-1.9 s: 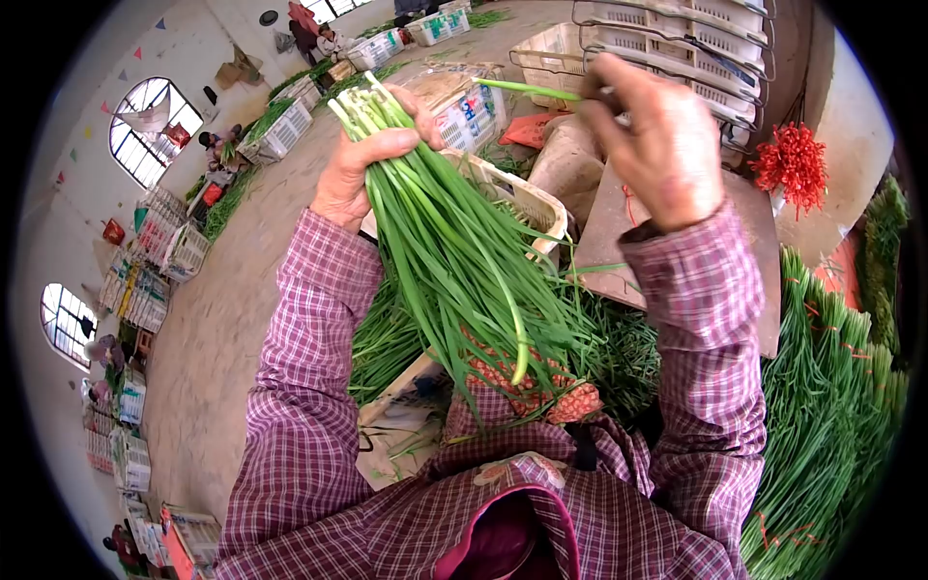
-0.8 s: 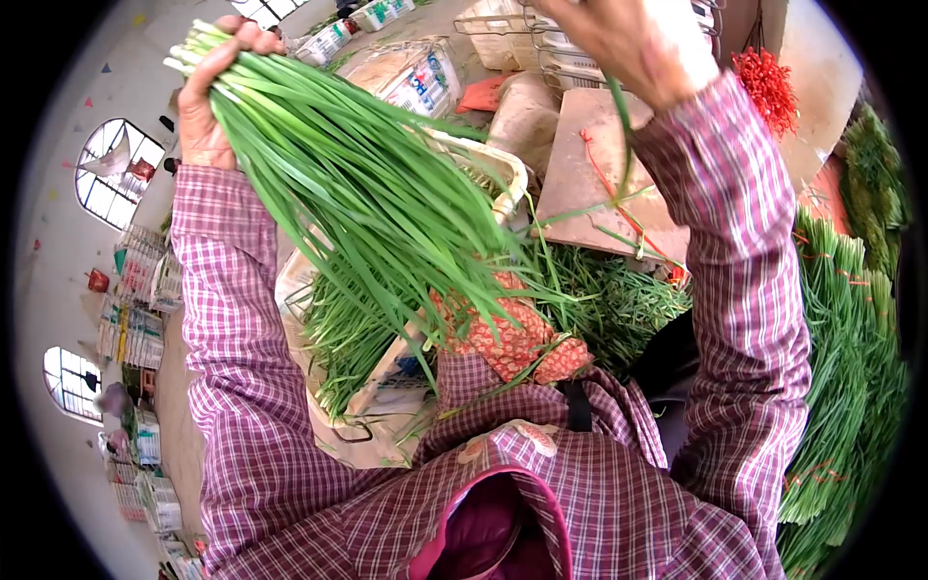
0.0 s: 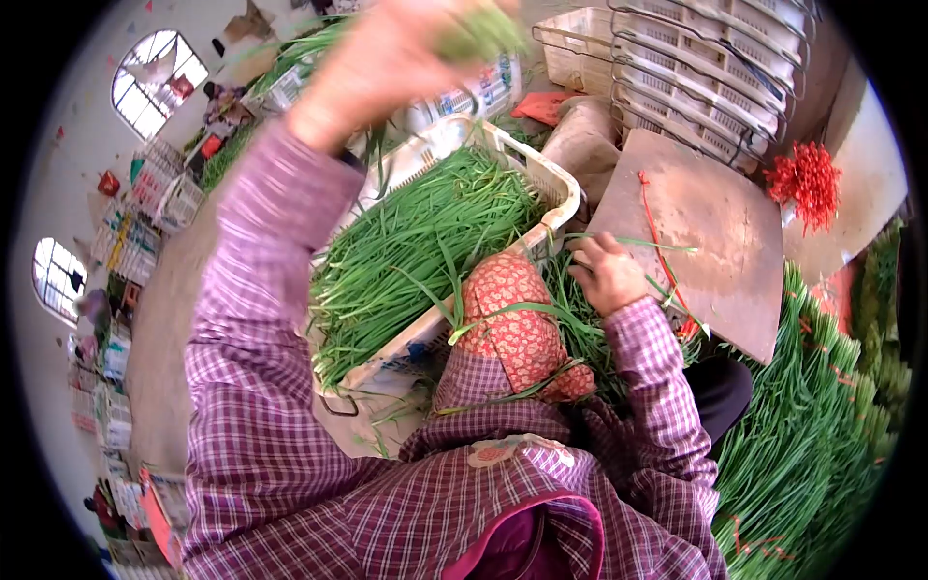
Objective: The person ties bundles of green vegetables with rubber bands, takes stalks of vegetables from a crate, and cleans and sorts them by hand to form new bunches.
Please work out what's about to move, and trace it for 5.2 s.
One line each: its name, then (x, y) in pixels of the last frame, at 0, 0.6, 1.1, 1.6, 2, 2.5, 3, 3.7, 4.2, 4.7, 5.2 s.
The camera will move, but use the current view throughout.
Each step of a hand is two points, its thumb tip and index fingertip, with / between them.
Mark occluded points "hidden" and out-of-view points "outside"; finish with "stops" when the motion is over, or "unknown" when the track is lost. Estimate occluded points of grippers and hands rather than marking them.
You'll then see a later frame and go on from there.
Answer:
bunch of cleaned green chives: (457, 41) (499, 306) (491, 305) (485, 304) (489, 304) (484, 300) (485, 300) (487, 303) (496, 307) stops
left hand: (493, 70)/(509, 51) (578, 411)/(576, 404) (569, 415)/(587, 405) (581, 423)/(601, 405) (584, 423)/(602, 401) (576, 421)/(589, 406) (586, 416)/(595, 401) (584, 429)/(597, 409) (574, 426)/(559, 418) (568, 424)/(562, 412) (566, 423)/(561, 413)
right hand: (574, 273)/(572, 248) (600, 307)/(598, 299) (546, 321)/(544, 316) (523, 329)/(535, 323) (528, 328)/(535, 324) (520, 330)/(533, 324) (522, 325)/(534, 320) (540, 334)/(546, 331) (650, 274)/(644, 269) (512, 243)/(517, 221) (550, 251)/(542, 215)

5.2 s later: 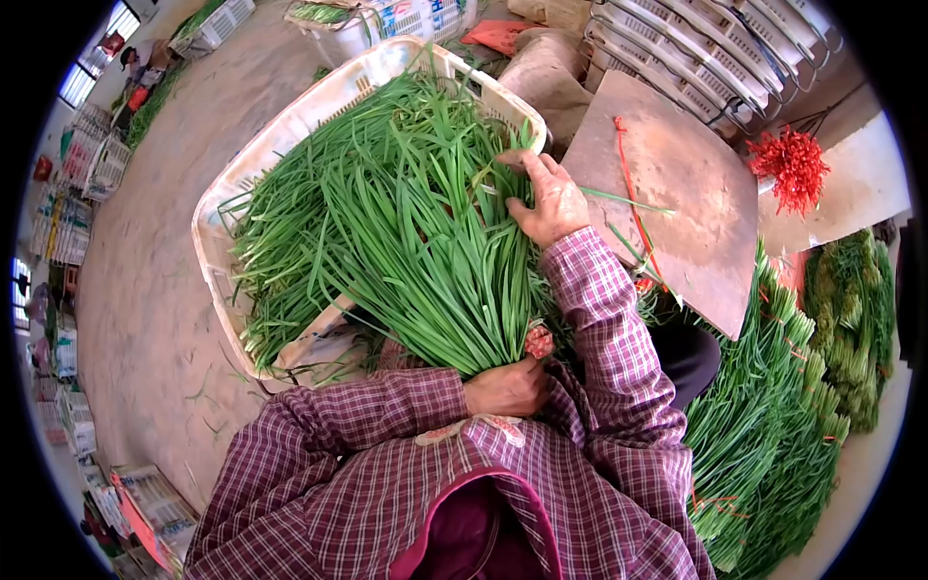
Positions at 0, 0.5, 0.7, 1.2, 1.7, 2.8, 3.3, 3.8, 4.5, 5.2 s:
bunch of cleaned green chives: (439, 268) (439, 267) (439, 268) (449, 266) (333, 209) (331, 151) (344, 108) (409, 2) (484, 56) (500, 44)
left hand: (527, 397)/(521, 387) (526, 395)/(519, 387) (528, 394)/(518, 387) (539, 397)/(527, 394) (171, 235)/(125, 193) unknown
right hand: (513, 205)/(506, 162) (491, 198)/(490, 180) (489, 188)/(488, 171) (612, 89)/(620, 87) (597, 178)/(601, 169) (549, 286)/(553, 270) (691, 230)/(691, 206) unknown

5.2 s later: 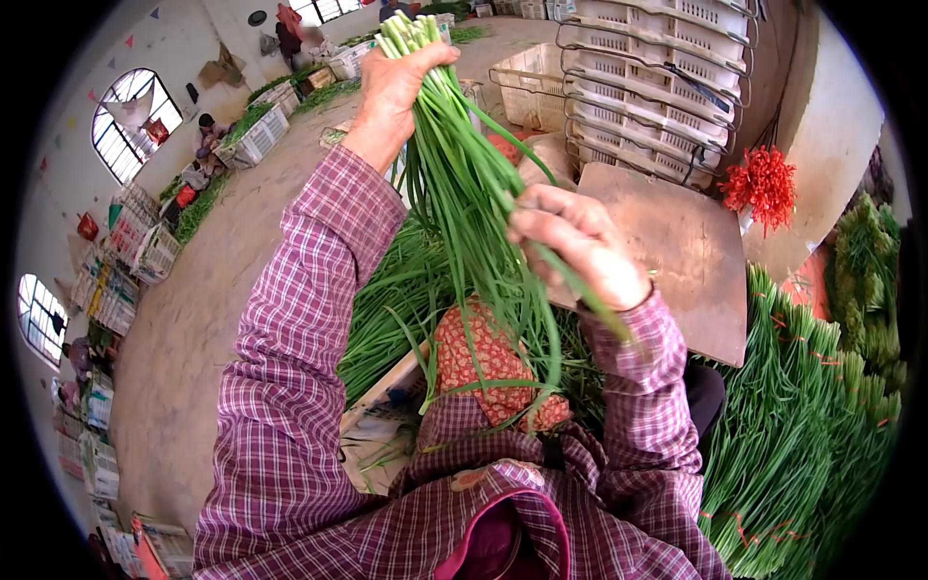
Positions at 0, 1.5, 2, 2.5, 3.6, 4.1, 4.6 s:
bunch of cleaned green chives: (464, 181) (490, 297) (486, 318) (480, 313) (490, 316) (492, 316) (450, 246)
left hand: (449, 49)/(439, 40) (461, 152)/(495, 128) (475, 184)/(481, 169) (456, 191)/(469, 178) (469, 192)/(482, 172) (480, 185)/(492, 181) (351, 86)/(364, 70)
right hand: (515, 223)/(515, 242) (498, 260)/(459, 271) (481, 236)/(504, 225) (584, 147)/(575, 140) (495, 247)/(516, 236) (555, 183)/(562, 182) (605, 218)/(594, 196)

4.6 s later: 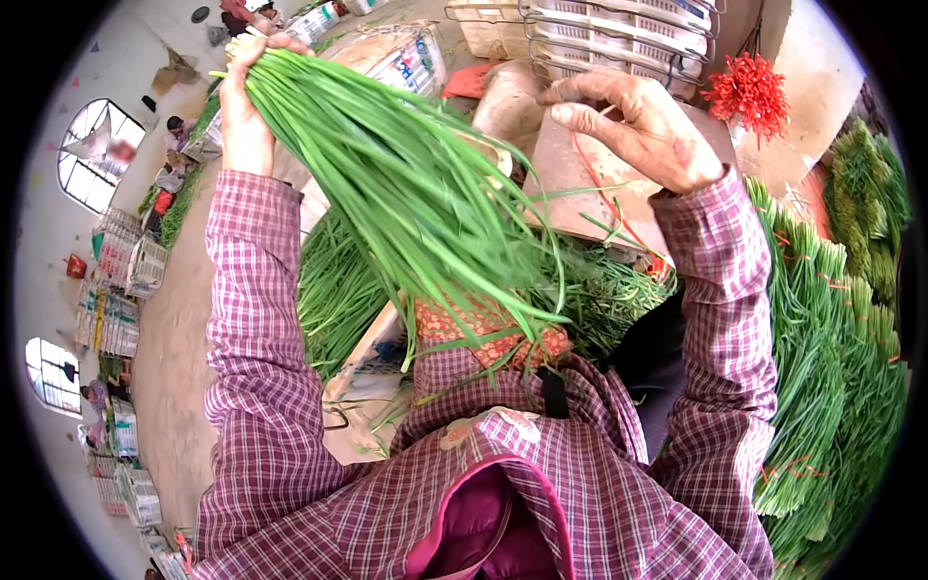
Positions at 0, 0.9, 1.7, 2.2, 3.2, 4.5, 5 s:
bunch of cleaned green chives: (399, 181) (332, 133) (331, 139) (332, 101) (743, 48) (641, 171) (669, 170)
left hand: (259, 45)/(274, 26) (172, 69)/(185, 49) (171, 81)/(182, 55) (213, 23)/(209, 25) outside (525, 112)/(516, 99) (279, 373)/(268, 376)
right hand: (558, 114)/(543, 93) (609, 240)/(613, 237) (580, 259)/(582, 250) (608, 176)/(619, 179) (732, 66)/(774, 11) (626, 189)/(628, 132) (308, 281)/(307, 273)

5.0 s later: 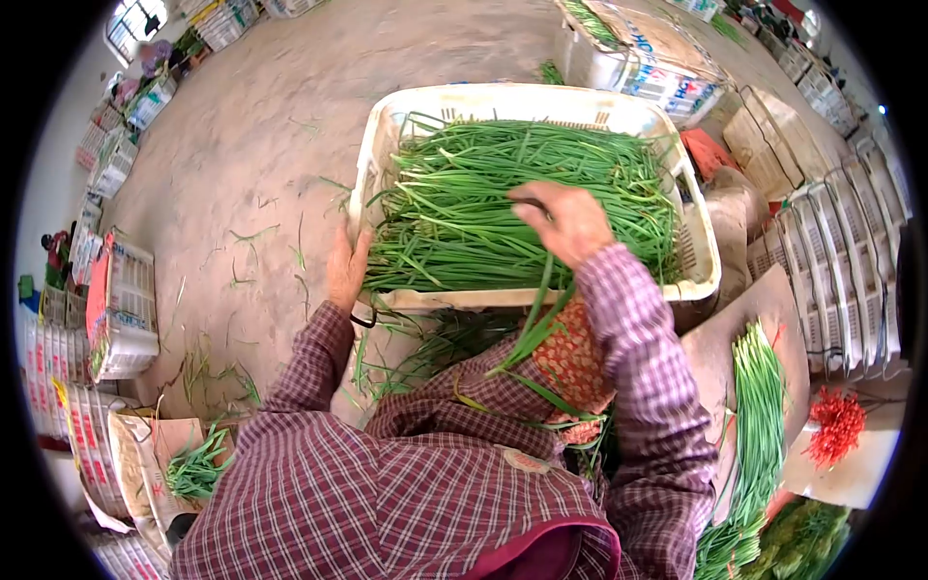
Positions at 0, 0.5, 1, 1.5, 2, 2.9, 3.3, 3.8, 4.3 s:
bunch of untrimmed green chives: hidden hidden (505, 207) (494, 213) (507, 123) (468, 165) (472, 162) (474, 155) (515, 79)
left hand: (361, 228)/(342, 213) (368, 230)/(345, 213) (372, 232)/(343, 212) (372, 237)/(343, 210) (372, 238)/(344, 209) stops
right hand: (518, 211)/(518, 196) (403, 111)/(403, 104) (433, 227)/(451, 212) (418, 210)/(437, 208) (457, 95)/(472, 94) (394, 178)/(402, 166) (400, 181)/(408, 165) (397, 166)/(407, 156) (491, 32)/(502, 21)

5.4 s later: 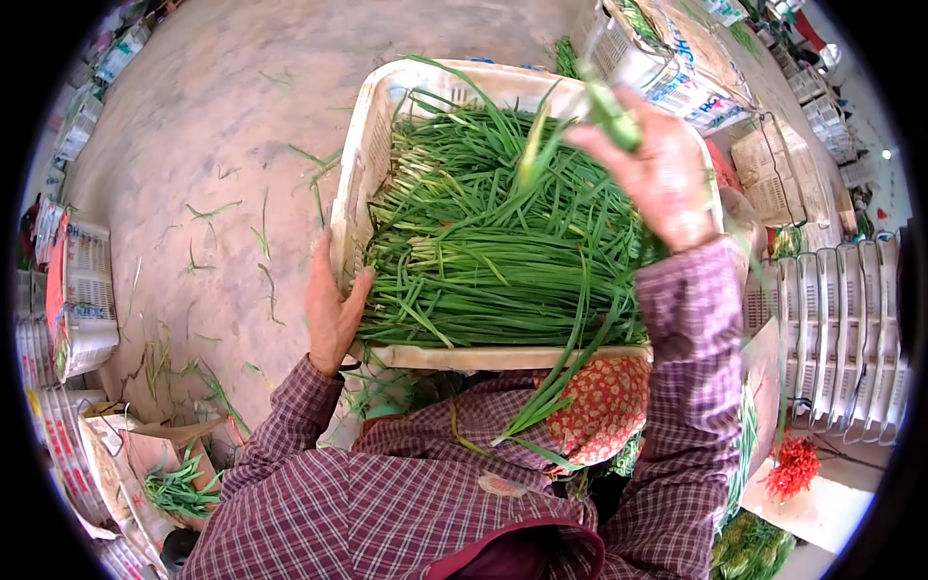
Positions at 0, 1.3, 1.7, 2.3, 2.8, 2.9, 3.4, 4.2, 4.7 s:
bunch of untrimmed green chives: (626, 167) (576, 230) (489, 291) (508, 302) (545, 278) (557, 278) (575, 268) (711, 521) (701, 499)
left hand: (366, 273)/(327, 232) (344, 264)/(324, 235) (332, 261)/(324, 236) (332, 259)/(334, 236) (390, 301)/(365, 220) (460, 329)/(430, 222) (557, 293)/(557, 236) (646, 574)/(678, 475) (616, 548)/(653, 487)
right hand: (578, 125)/(597, 93) (470, 216)/(470, 197) (369, 319)/(362, 265) (388, 332)/(373, 279) (542, 273)/(562, 162) (559, 270)/(582, 163) (552, 324)/(669, 205) (797, 492)/(802, 464) (725, 516)/(738, 473)

